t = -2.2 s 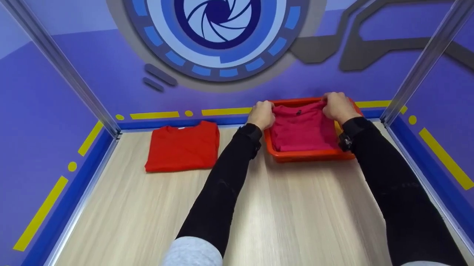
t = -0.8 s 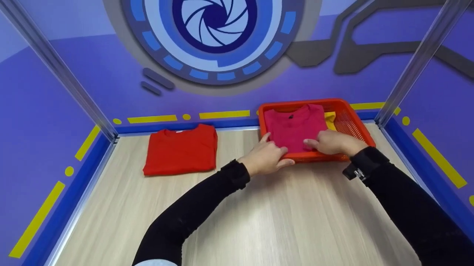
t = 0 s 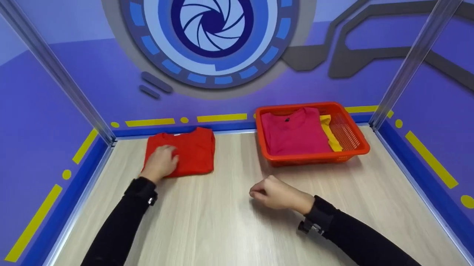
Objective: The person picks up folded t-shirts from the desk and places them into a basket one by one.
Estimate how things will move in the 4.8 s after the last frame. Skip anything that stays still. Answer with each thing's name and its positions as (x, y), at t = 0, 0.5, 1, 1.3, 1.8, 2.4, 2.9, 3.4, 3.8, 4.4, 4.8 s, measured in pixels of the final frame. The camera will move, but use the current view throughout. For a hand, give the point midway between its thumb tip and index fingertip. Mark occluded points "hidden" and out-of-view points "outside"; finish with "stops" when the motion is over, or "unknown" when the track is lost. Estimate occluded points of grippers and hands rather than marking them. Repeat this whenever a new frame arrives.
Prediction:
folded red t-shirt: (181, 153) (192, 152) (223, 154) (227, 156) (226, 164) (230, 189) (230, 192) (230, 192) (231, 195) stops
left hand: (183, 156) (190, 162) (222, 164) (221, 161) (216, 176) (214, 204) (210, 173) (213, 171) (214, 179) (214, 179) (213, 175)
right hand: (256, 199) (249, 190) (243, 167) (249, 161) (251, 169) (257, 196) (257, 167) stops

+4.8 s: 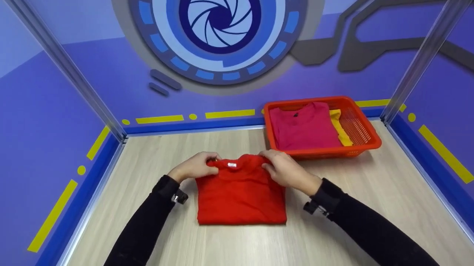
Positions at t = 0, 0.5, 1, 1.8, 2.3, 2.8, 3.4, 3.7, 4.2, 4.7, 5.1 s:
folded red t-shirt: (241, 191) (256, 171) (281, 158) (313, 145) (317, 144) (313, 142) (311, 138) (310, 135) (309, 130) stops
left hand: (222, 171) (230, 159) (254, 150) (287, 128) (289, 126) (288, 126) (287, 122) (286, 119) (285, 116) (285, 113) (283, 106)
right hand: (263, 163) (284, 145) (317, 134) (345, 115) (341, 117) (335, 118) (334, 117) (334, 113) (334, 107) stops

